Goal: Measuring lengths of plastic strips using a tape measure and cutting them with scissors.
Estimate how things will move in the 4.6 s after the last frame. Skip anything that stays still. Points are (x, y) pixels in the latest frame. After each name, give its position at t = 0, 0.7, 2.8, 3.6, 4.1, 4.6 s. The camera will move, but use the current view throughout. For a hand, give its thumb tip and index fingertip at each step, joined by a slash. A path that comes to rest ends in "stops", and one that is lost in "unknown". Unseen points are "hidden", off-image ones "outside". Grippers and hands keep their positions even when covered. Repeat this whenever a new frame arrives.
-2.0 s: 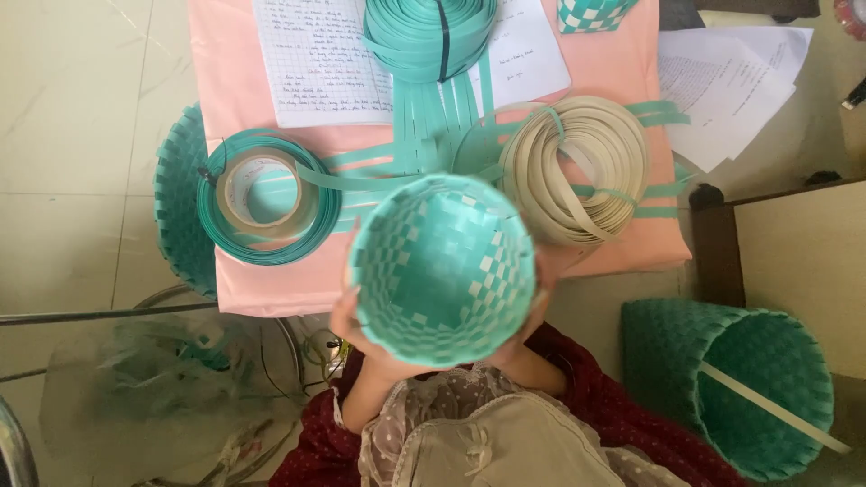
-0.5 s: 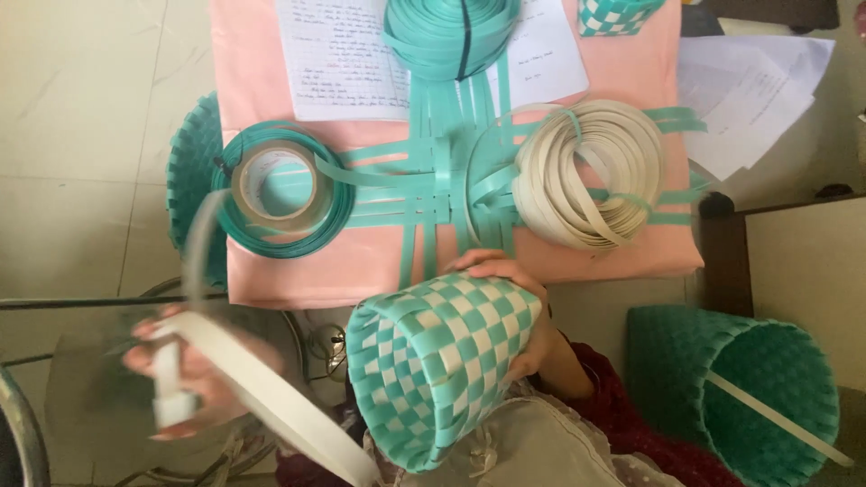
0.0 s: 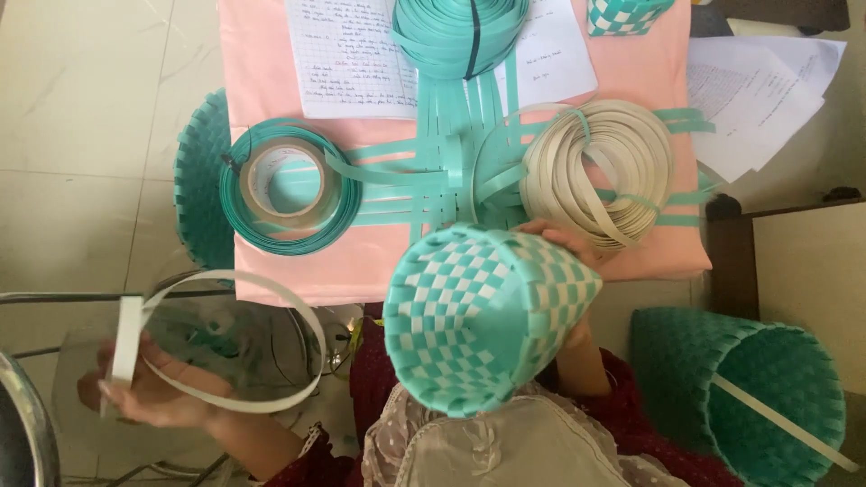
small teal and white checkered basket: (484, 314) (465, 361) (711, 257) (752, 222) stops
loose curled cream plastic strip: (223, 365) (176, 339) hidden (407, 335) (647, 293) outside
left hand: (122, 376)/(103, 371) (126, 337)/(100, 348) unknown
right hand: (562, 332)/(544, 237) (525, 375)/(492, 280) (651, 278)/(683, 296) (722, 312)/(728, 305) (647, 248)/(652, 212) outside

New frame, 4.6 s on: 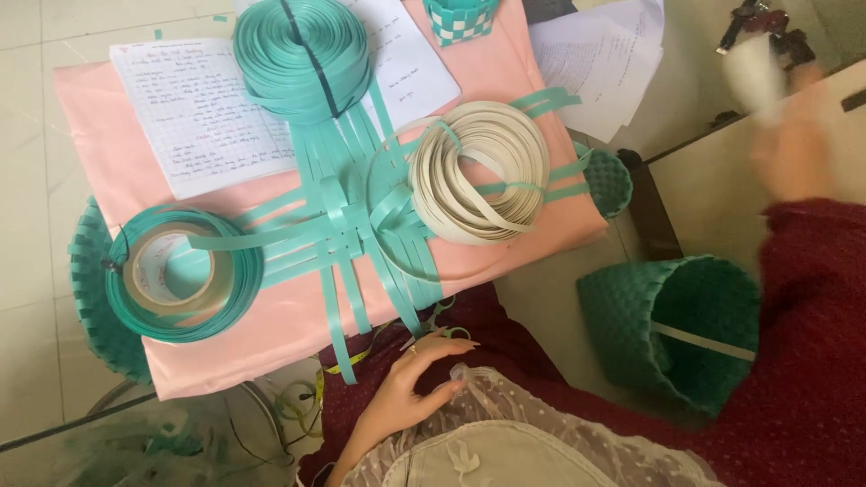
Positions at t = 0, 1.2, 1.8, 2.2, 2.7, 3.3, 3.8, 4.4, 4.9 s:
loose curled cream plastic strip: (758, 81) hidden (633, 189) stops
long cream plastic strip end of a coil: (382, 246) (382, 246) (382, 246) (382, 246) (383, 285) (453, 357) (460, 364) (457, 344) (430, 327)
left hand: (464, 381)/(469, 349) (435, 373)/(440, 352) (469, 401)/(483, 363) (417, 386)/(426, 362) (372, 370)/(371, 358) (380, 371)/(386, 364) (378, 367)/(384, 360) stops
right hand: (794, 141)/(805, 175) (611, 194)/(592, 166) (561, 250)/(534, 237) (513, 367)/(485, 333) (425, 315)/(419, 291) (504, 268)/(512, 258) (523, 244)/(531, 249) (523, 246)/(527, 247) (565, 202)/(565, 198)

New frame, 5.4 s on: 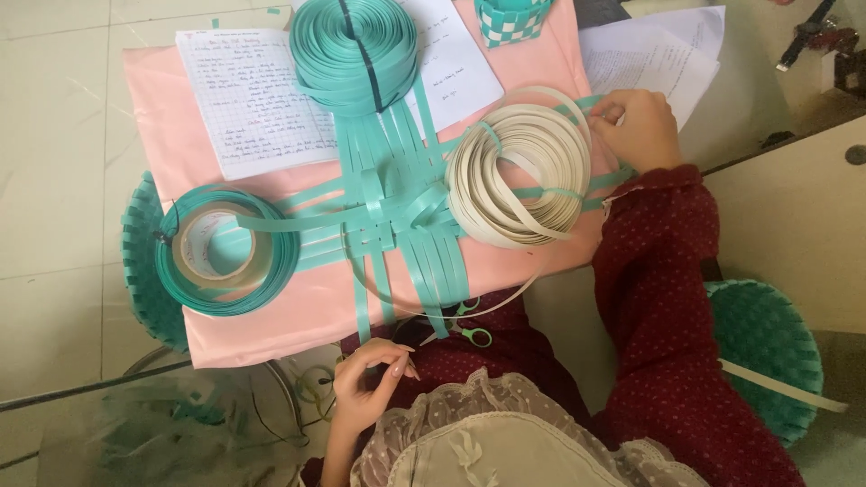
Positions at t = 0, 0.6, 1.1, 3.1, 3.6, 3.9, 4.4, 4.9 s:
long cream plastic strip end of a coil: (453, 315) (449, 304) (447, 288) (417, 364) (404, 370) (396, 374) (380, 380) (382, 344)
left hand: (401, 358)/(408, 352) (401, 353)/(409, 345) (405, 353)/(412, 347) (389, 402)/(386, 387) unknown
right hand: (592, 115)/(592, 112) (547, 94)/(545, 92) (528, 79)/(513, 72) (486, 245)/(484, 208) (489, 244)/(481, 205) (484, 246)/(479, 208) (423, 419)/(388, 348) (527, 294)/(526, 305)

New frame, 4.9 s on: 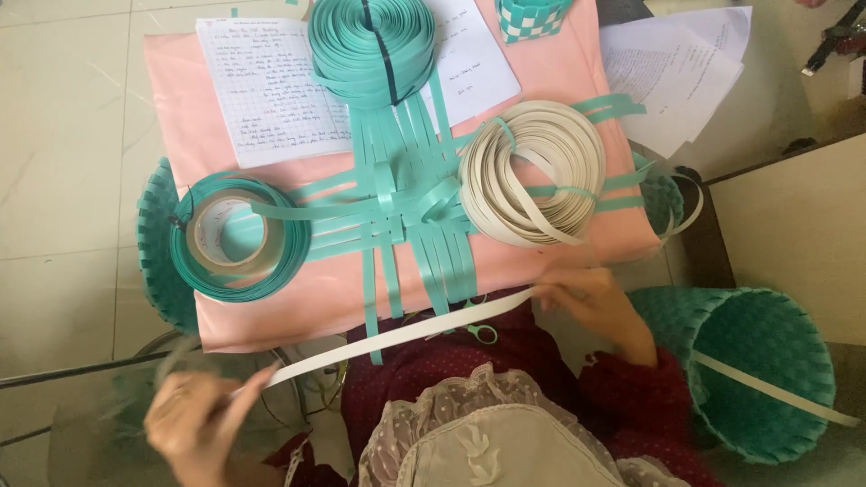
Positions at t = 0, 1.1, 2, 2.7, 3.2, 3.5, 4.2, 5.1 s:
long cream plastic strip end of a coil: (392, 338) (687, 309) (406, 444) (507, 401) (494, 406) (469, 415) (413, 454) (396, 452)
yellow tape measure: (344, 368) (344, 368) (344, 368) (344, 368) (344, 368) (344, 368) (397, 339) (350, 366)
left hand: (275, 373)/(241, 390) (197, 365)/(190, 394) (352, 383)/(359, 362) (195, 441)/(220, 434) (230, 418)/(248, 392) (228, 475)/(225, 445) (368, 381)/(374, 332) (267, 435)/(270, 424)
right hand: (540, 294)/(538, 305) (746, 247)/(711, 263) (500, 418)/(489, 423) (604, 266)/(614, 249) (454, 354)/(438, 367) (417, 363)/(406, 359) (404, 351)/(400, 351) (418, 361)/(416, 361)

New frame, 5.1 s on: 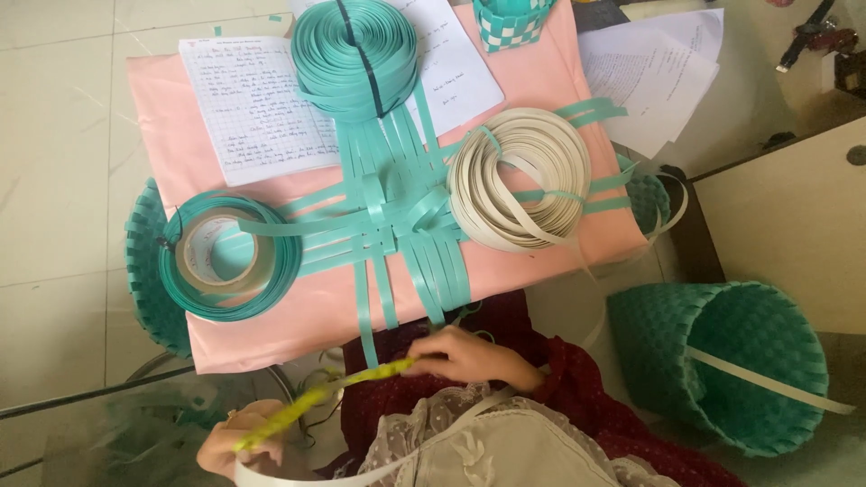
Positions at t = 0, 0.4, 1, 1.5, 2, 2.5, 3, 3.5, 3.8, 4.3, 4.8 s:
long cream plastic strip end of a coil: (392, 467) (399, 441) (417, 446) (472, 459) (475, 436) (467, 416) (466, 413) (459, 417) (452, 417) (439, 425) (450, 451)
yellow tape measure: (338, 384) (466, 365) (568, 338) (516, 295) (438, 374) (444, 361) (450, 347) (477, 318) (523, 303) (581, 310) (452, 366)
left hand: (260, 458)/(263, 446) (315, 407)/(302, 390) (327, 398)/(323, 392) (413, 392)/(411, 379) (431, 388)/(423, 377) (416, 377)/(418, 369) (403, 371)/(405, 363) (378, 372)/(374, 372) (375, 375)/(369, 375) (356, 386)/(355, 379) (421, 395)/(421, 383)
right hand: (411, 373)/(409, 373) (575, 353)/(564, 338) (831, 278)/(787, 290) (642, 270)/(656, 245) (454, 375)/(447, 376) (460, 359)/(452, 353) (468, 348)/(466, 349) (573, 286)/(567, 293) (674, 253)/(657, 270) (788, 251)/(791, 246) (429, 374)/(414, 361)

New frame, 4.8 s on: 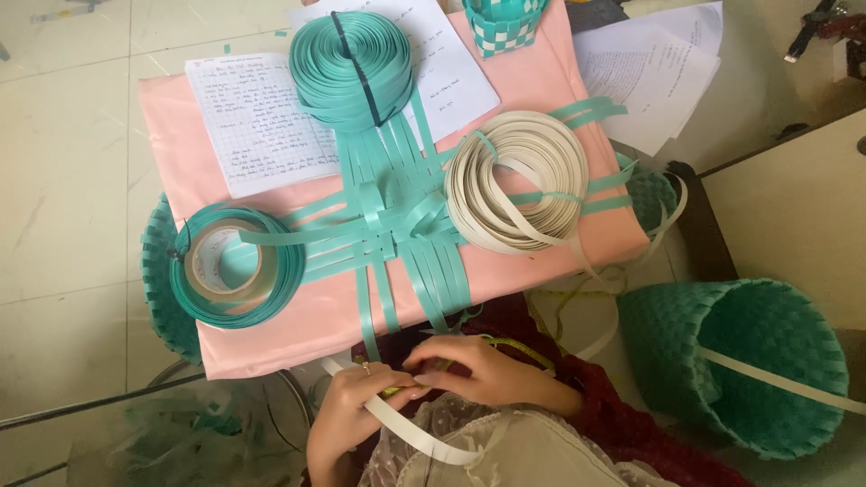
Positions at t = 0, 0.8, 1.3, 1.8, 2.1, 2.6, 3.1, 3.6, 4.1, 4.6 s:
long cream plastic strip end of a coil: (447, 453) (431, 442) (446, 440) (445, 433) (445, 435) (441, 437) (416, 368) (428, 361) (408, 381) (427, 376)
yellow tape measure: (440, 368) (478, 331) (467, 320) (484, 299) (517, 268) (540, 291) (450, 367) (486, 361) (415, 368) (414, 373)
left hand: (417, 397)/(417, 385) (371, 393)/(374, 383) (408, 387)/(409, 385) (412, 381)/(412, 346) (407, 421)/(410, 367) (380, 422)/(381, 414) (417, 372)/(421, 378) (420, 370)/(427, 369) (439, 378)/(443, 357) (421, 359)/(422, 365)
right hand: (423, 376)/(409, 363) (576, 288)/(573, 283) (517, 302)/(523, 280) (491, 306)/(477, 319) (529, 272)/(531, 304) (539, 281)/(522, 291) (443, 368)/(426, 327) (458, 363)/(442, 338) (431, 360)/(408, 329) (432, 369)/(411, 342)

